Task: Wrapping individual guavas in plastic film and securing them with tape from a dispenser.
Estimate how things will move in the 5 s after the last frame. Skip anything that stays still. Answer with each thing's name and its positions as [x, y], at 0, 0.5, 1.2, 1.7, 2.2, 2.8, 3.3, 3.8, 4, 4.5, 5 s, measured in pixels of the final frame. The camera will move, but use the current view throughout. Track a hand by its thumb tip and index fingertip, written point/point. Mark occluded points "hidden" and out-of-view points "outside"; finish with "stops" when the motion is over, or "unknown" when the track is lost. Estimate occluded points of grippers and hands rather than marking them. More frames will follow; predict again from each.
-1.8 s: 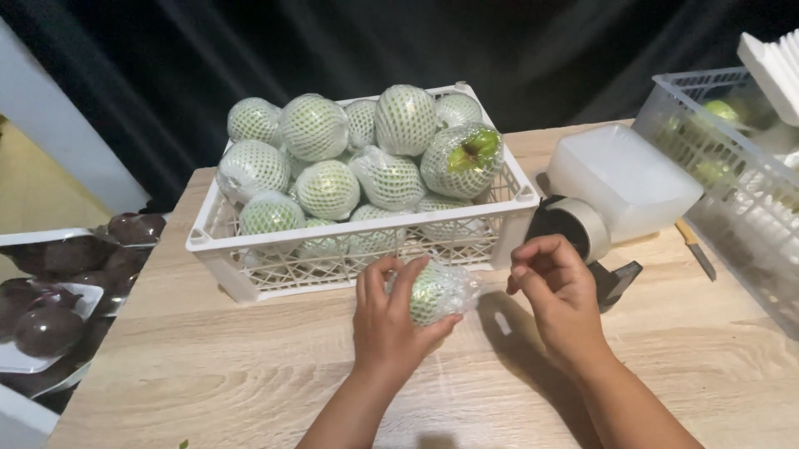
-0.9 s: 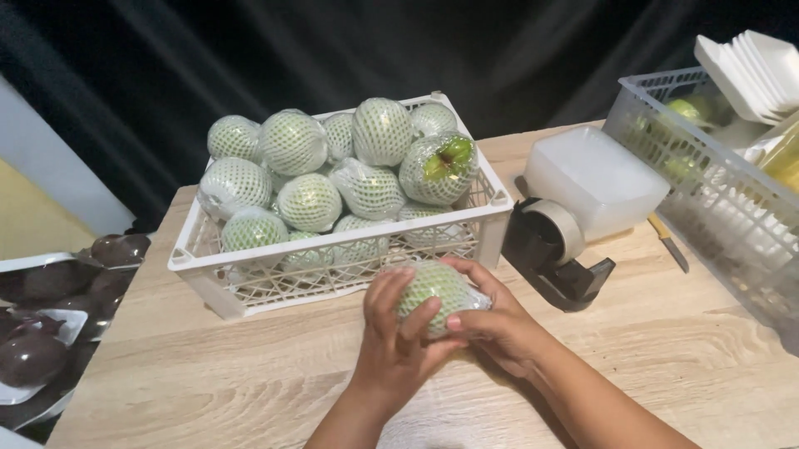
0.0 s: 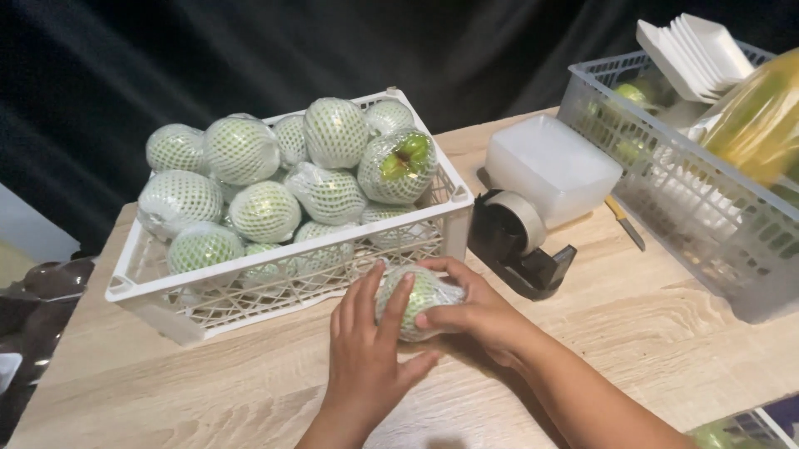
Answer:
small guava in foam net and plastic film: [415, 302] [407, 316] [401, 313] [394, 311] [386, 309] [397, 307] [400, 316] [417, 363] [427, 367] [402, 348] [400, 330]
left hand: [437, 347]/[408, 279] [431, 343]/[401, 284] [425, 336]/[391, 289] [421, 332]/[385, 286] [412, 331]/[375, 282] [424, 334]/[382, 285] [434, 350]/[385, 291] [437, 342]/[429, 307] [419, 348]/[433, 318] [367, 303]/[400, 307] [353, 303]/[363, 335]
right hand: [420, 325]/[413, 270] [440, 304]/[434, 278] [441, 277]/[439, 267] [445, 288]/[442, 293] [420, 304]/[430, 300] [433, 285]/[437, 262] [416, 331]/[406, 273] [408, 330]/[414, 339] [408, 336]/[414, 344] [409, 328]/[386, 293] [393, 360]/[400, 297]

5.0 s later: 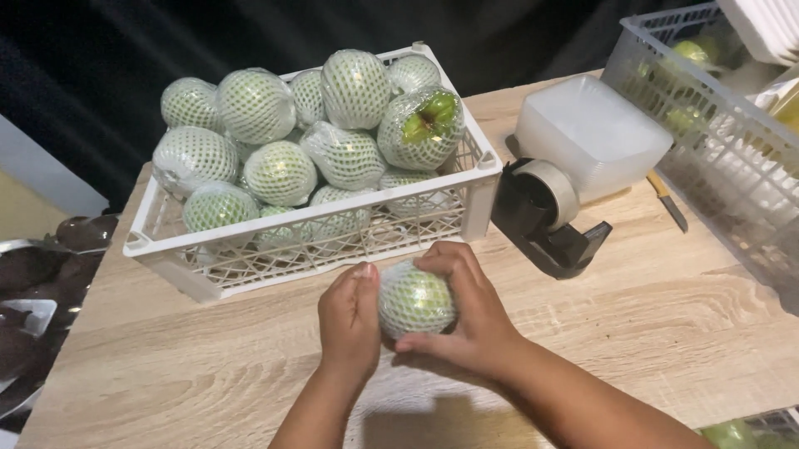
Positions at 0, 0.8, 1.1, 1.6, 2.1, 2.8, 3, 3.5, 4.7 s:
small guava in foam net and plastic film: [416, 302] [410, 293] [414, 287] [416, 290] [412, 284] [397, 267] [403, 270] [398, 270] [408, 269]
left hand: [368, 271]/[377, 304] [358, 262]/[378, 289] [377, 264]/[387, 285] [376, 274]/[372, 305] [370, 268]/[428, 278] [348, 257]/[403, 262] [357, 258]/[411, 269] [353, 260]/[404, 267] [387, 286]/[385, 250]
right hand: [406, 332]/[418, 268] [432, 289]/[420, 247] [409, 326]/[414, 250] [409, 339]/[422, 254] [528, 270]/[529, 221] [589, 206]/[592, 217] [608, 215]/[613, 220] [615, 247]/[615, 263] [413, 311]/[422, 246]

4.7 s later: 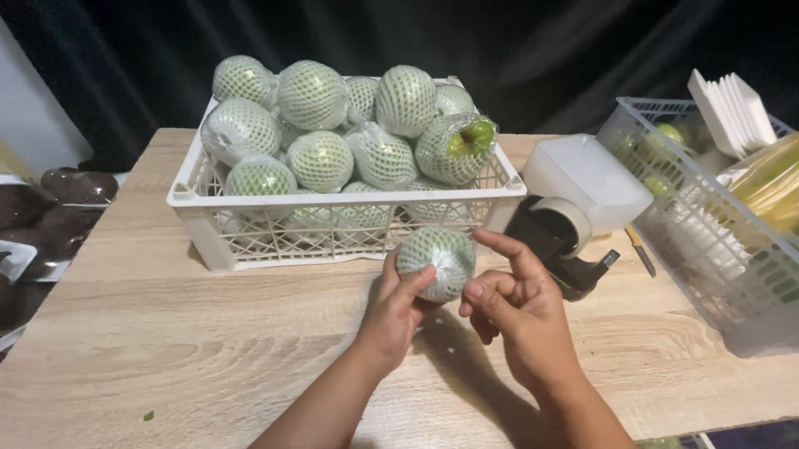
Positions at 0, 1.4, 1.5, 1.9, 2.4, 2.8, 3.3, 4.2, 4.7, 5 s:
small guava in foam net and plastic film: [436, 263] [425, 262] [433, 264] [427, 165] [370, 165] stops
large guava in foam net and plastic film: [454, 150] [454, 150] [454, 150] [454, 150] [454, 150] [447, 145] [475, 117] [422, 271] [429, 276] [433, 273]
left hand: [431, 269]/[421, 242] [420, 262]/[403, 240] [421, 262]/[411, 242] [389, 243]/[381, 207] [401, 244]/[409, 235] [402, 242]/[409, 239] [399, 242]/[418, 246] [388, 269]/[409, 257] [395, 278]/[414, 261] [425, 283]/[417, 238]
right hand: [469, 286]/[476, 235] [435, 286]/[473, 244] [434, 292]/[480, 236] [400, 186]/[427, 134] [370, 145]/[380, 108] [431, 170]/[444, 113] [476, 147]/[477, 80] [469, 274]/[479, 235] [484, 267]/[509, 230] [521, 239]/[526, 233]

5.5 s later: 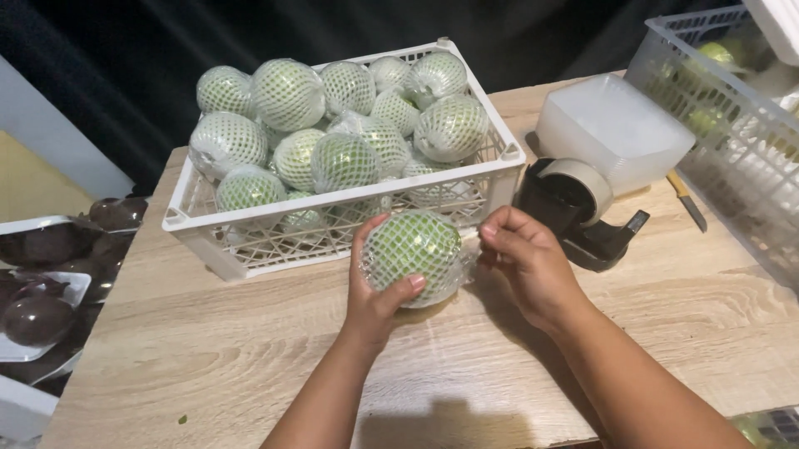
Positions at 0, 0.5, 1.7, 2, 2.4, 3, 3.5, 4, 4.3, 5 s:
large guava in foam net and plastic film: [415, 258] [397, 256] [389, 250] [391, 252] [393, 251] [404, 258] [424, 267] [446, 274] [453, 272] [435, 287]
left hand: [419, 281]/[385, 220] [397, 267]/[374, 221] [368, 248]/[379, 230] [381, 253]/[377, 230] [375, 256]/[375, 229] [399, 270]/[381, 222] [438, 303]/[388, 228] [456, 321]/[398, 240] [448, 318]/[415, 229] [454, 319]/[439, 250]
right hand: [482, 230]/[483, 236] [464, 243]/[459, 239] [480, 235]/[499, 216] [461, 245]/[456, 231] [495, 220]/[503, 204] [480, 235]/[471, 235] [464, 250]/[476, 253] [477, 254]/[488, 253] [491, 242]/[501, 241] [484, 264]/[489, 235]

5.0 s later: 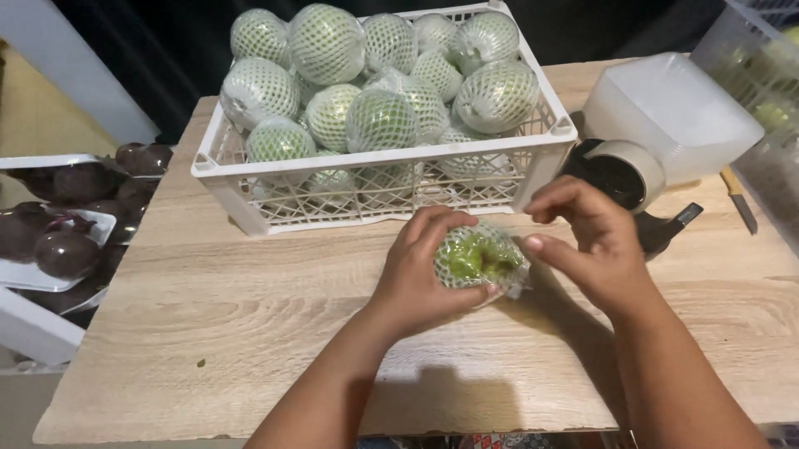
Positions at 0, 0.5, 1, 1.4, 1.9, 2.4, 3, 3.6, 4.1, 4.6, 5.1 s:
large guava in foam net and plastic film: [477, 262] [484, 273] [475, 270] [470, 265] [475, 268] [480, 277] [474, 266] [470, 275] [484, 273] [481, 280] [465, 287]
left hand: [482, 298]/[473, 226] [498, 304]/[493, 223] [477, 264]/[479, 234] [470, 257]/[470, 232] [478, 265]/[477, 237] [491, 275]/[477, 240] [465, 241]/[473, 229] [480, 254]/[474, 238] [470, 269]/[458, 248] [468, 245]/[465, 246] [470, 246]/[467, 246]
right hand: [521, 245]/[529, 215] [498, 239]/[499, 247] [493, 252]/[496, 241] [495, 277]/[500, 234] [490, 249]/[493, 253] [481, 247]/[482, 262] [471, 258]/[469, 212] [472, 259]/[469, 252] [490, 229]/[488, 227] [485, 239]/[481, 236] [472, 248]/[472, 240]

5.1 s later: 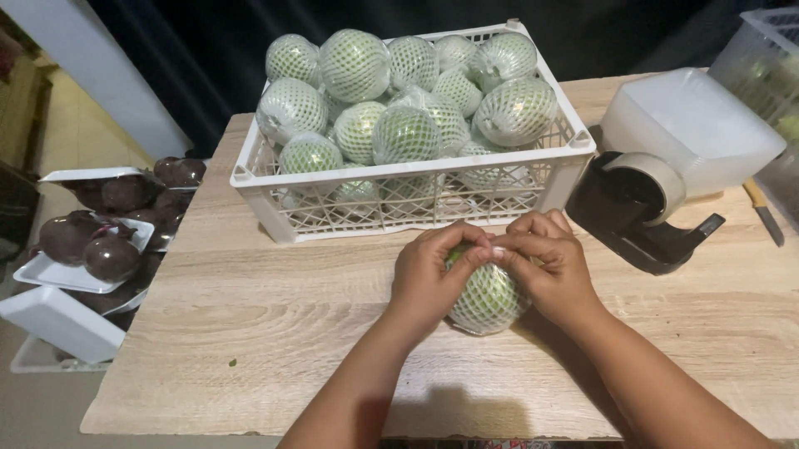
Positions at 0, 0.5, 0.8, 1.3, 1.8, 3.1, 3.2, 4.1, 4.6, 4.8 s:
large guava in foam net and plastic film: [486, 291] [485, 292] [487, 293] [488, 292] [491, 289] [471, 271] [478, 274] [476, 265] stops
left hand: [490, 251]/[487, 251] [491, 256]/[490, 244] [492, 264]/[494, 238] [503, 283]/[507, 265] [496, 260]/[497, 256] [444, 224]/[452, 220] [459, 232]/[464, 228] [470, 240]/[472, 234] stops
right hand: [491, 254]/[492, 246] [497, 251]/[493, 248] [498, 250]/[495, 250] [489, 261]/[487, 264] [519, 215]/[486, 214] [508, 323]/[499, 208] [495, 329]/[484, 221] [673, 199]/[679, 191] [688, 198]/[698, 214] [713, 209]/[704, 211]

